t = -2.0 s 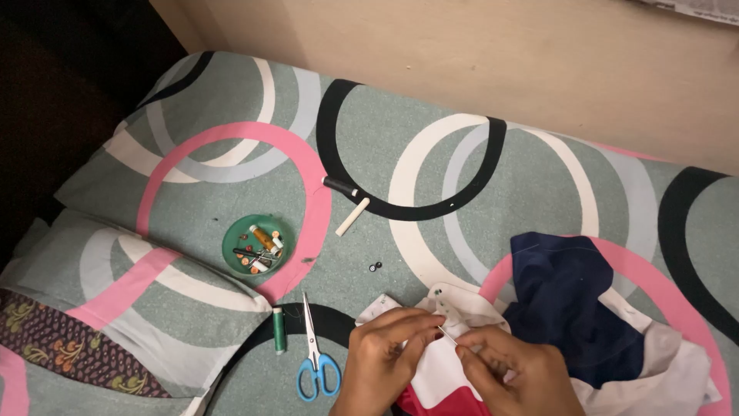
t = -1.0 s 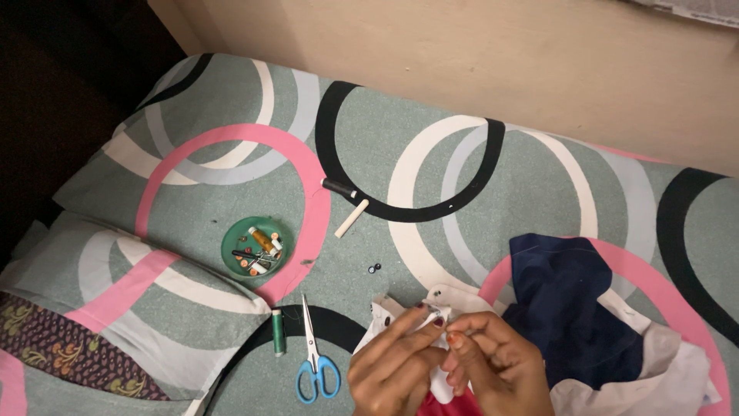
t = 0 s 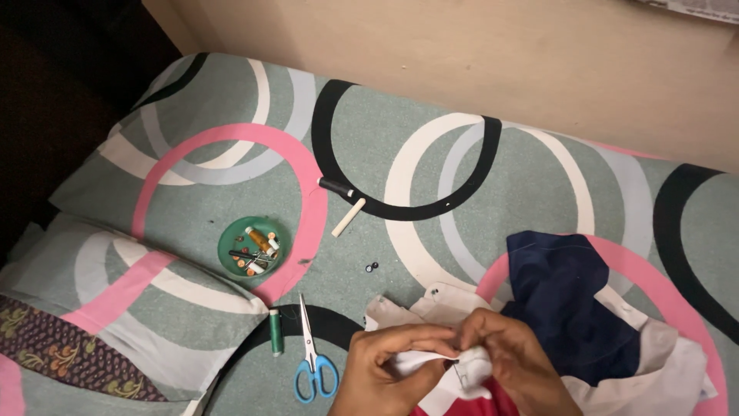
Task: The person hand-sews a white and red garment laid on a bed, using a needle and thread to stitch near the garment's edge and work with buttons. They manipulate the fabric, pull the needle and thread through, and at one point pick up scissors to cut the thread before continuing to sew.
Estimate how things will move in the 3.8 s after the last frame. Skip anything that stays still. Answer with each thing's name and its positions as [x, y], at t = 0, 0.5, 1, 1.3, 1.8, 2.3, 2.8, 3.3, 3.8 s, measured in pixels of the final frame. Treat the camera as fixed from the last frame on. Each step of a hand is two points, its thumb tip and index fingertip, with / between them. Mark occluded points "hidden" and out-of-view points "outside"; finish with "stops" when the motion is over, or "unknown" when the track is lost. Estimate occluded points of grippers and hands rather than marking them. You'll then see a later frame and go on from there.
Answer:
white and red garment: [460, 379] [454, 385] [452, 386] [449, 389] [451, 370] [456, 382] stops
sewing needle with thread: [458, 374] [452, 354] [446, 336] [444, 327] hidden hidden hidden [598, 292] hidden
left hand: [439, 365]/[448, 334] [433, 362]/[445, 335] [432, 380]/[452, 345] [442, 373]/[456, 358] [412, 337]/[422, 327] [431, 357]/[447, 326] [436, 368]/[451, 336] [428, 361]/[435, 342] [435, 363]/[442, 357]
right hand: [501, 365]/[464, 350] [459, 372]/[460, 354] [452, 372]/[469, 361] [451, 385]/[478, 368] [500, 369]/[501, 358] [458, 345]/[443, 340] [502, 319]/[497, 298] [574, 306]/[569, 295] [592, 301]/[588, 286]

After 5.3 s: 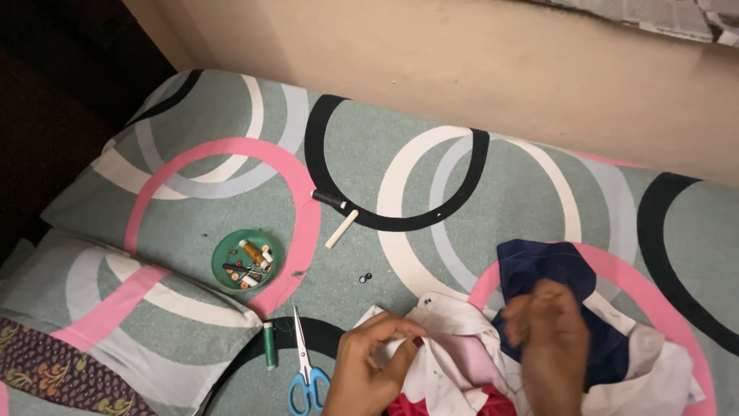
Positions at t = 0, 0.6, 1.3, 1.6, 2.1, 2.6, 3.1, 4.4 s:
white and red garment: [448, 379] [439, 380] [439, 380] [431, 385] [426, 385] [433, 382] [443, 380] [455, 383]
sewing needle with thread: hidden hidden [441, 341] [429, 347] hidden hidden hidden [620, 322]
left hand: [409, 345]/[418, 334] [412, 334]/[416, 325] [416, 345]/[418, 341] [417, 345]/[421, 340] [415, 348]/[420, 344] [411, 343]/[414, 336] [418, 353]/[421, 344] [435, 384]/[441, 370]
right hand: [545, 295]/[531, 292] [452, 337]/[455, 327] [451, 344]/[464, 333] [441, 359]/[440, 342] [436, 359]/[439, 344] [466, 366]/[468, 363] [483, 325]/[469, 316] [596, 301]/[600, 301]

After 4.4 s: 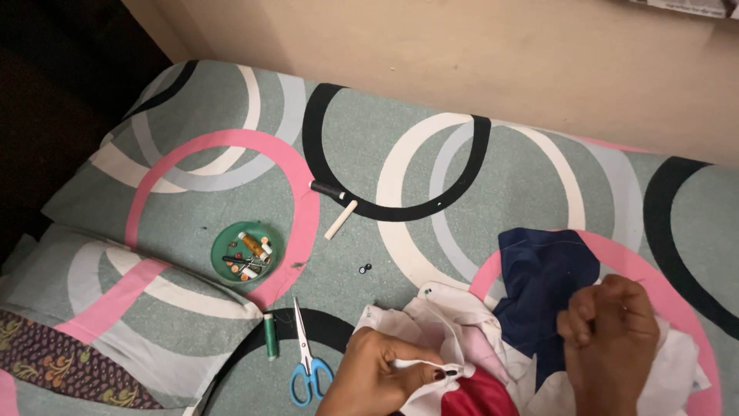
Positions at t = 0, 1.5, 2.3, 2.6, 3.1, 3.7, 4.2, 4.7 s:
white and red garment: [456, 372] [449, 375] [447, 379] [446, 380] [445, 380] [444, 379] [442, 372] [438, 369]
left hand: [437, 373]/[442, 360] [426, 349]/[432, 341] [425, 351]/[430, 340] [428, 350]/[436, 339] [428, 347]/[437, 335] [429, 343]/[435, 334] [423, 336]/[427, 321] [420, 323]/[425, 314]
right hand: [600, 289]/[604, 290] [473, 335]/[466, 322] [464, 338]/[456, 337] [460, 337]/[454, 336] [458, 339]/[448, 341] [459, 334]/[451, 333] [452, 322]/[445, 314] [452, 329]/[441, 311]

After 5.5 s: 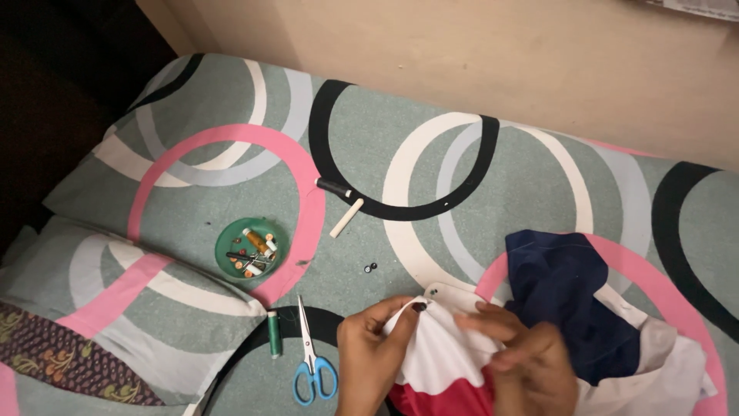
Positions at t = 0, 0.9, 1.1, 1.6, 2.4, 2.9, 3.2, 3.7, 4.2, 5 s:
white and red garment: [445, 364] [435, 367] [434, 367] [434, 369] [432, 370] [432, 373] [435, 374] [443, 379] [439, 371] [440, 358]
sewing needle with thread: hidden [441, 323] [432, 323] [435, 319] [436, 320] [438, 322] [434, 330] [437, 351] hidden hidden
left hand: [412, 310]/[411, 301] [409, 312]/[411, 305] [410, 311]/[413, 304] [410, 314]/[414, 306] [412, 317]/[414, 304] [422, 328]/[429, 315] [420, 331]/[423, 317] [427, 342]/[438, 334] [409, 324]/[422, 308] [438, 317]/[440, 302]
right hand: [497, 347]/[506, 355] [461, 338]/[454, 321] [452, 335]/[447, 323] [451, 333]/[447, 322] [453, 333]/[448, 320] [445, 326]/[453, 319] [444, 337]/[456, 312] [441, 364]/[455, 340] [453, 335]/[470, 337] [450, 324]/[450, 300]

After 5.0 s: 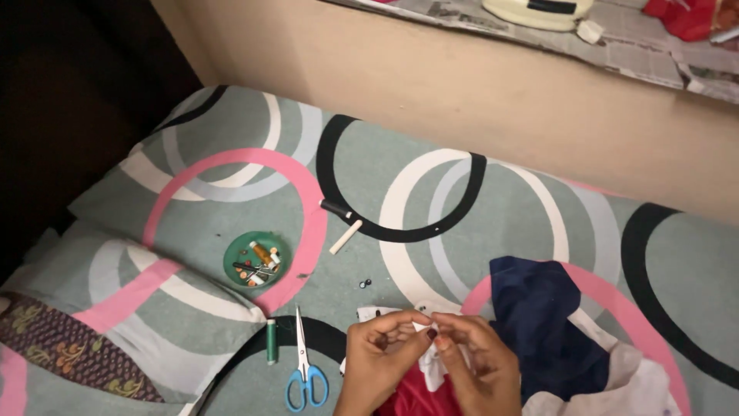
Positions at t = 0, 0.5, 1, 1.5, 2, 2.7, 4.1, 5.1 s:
white and red garment: [427, 376] [430, 384] [427, 387] [444, 383] [448, 379] [433, 382] [429, 382] [428, 388]
sewing needle with thread: hidden hidden hidden [491, 342] [569, 346] [441, 352] [447, 355] [434, 360]
left hand: [427, 335]/[429, 321] [422, 355]/[425, 313] [421, 360]/[433, 338] [414, 354]/[430, 328] [411, 350]/[428, 325] [416, 346]/[422, 320] [416, 348]/[422, 325] [423, 360]/[428, 330]
right hand: [438, 343]/[439, 320] [434, 356]/[431, 335] [446, 347]/[444, 347] [494, 339]/[486, 337] [574, 345]/[569, 337] [459, 353]/[453, 344] [446, 363]/[444, 358] [442, 358]/[441, 354]

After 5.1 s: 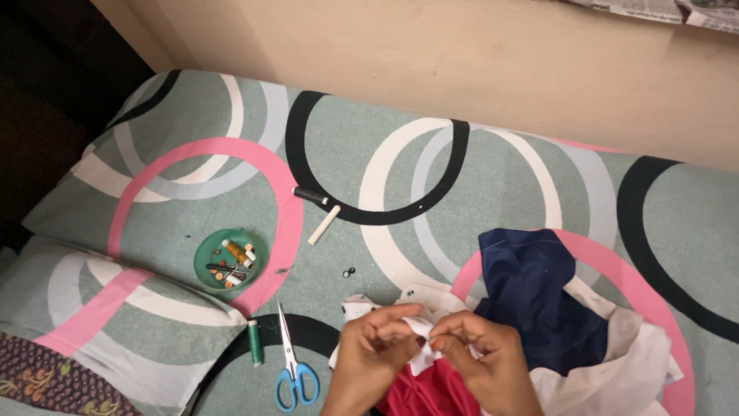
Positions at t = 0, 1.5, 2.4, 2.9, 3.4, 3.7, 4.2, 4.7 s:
sewing needle with thread: [430, 342] [492, 326] [443, 327] [428, 331] [425, 333] [423, 333] [457, 317] [502, 309]
left hand: [419, 342]/[421, 312] [404, 318]/[395, 292] [405, 323]/[403, 299] [409, 326]/[409, 299] [408, 331]/[409, 300] [408, 334]/[414, 304] [405, 335]/[417, 317] [396, 323]/[401, 310]
right hand: [438, 338]/[436, 335] [488, 323]/[484, 319] [443, 337]/[432, 328] [438, 340]/[430, 333] [435, 342]/[427, 337] [435, 337]/[428, 312] [457, 317]/[453, 313] [497, 310]/[491, 304]

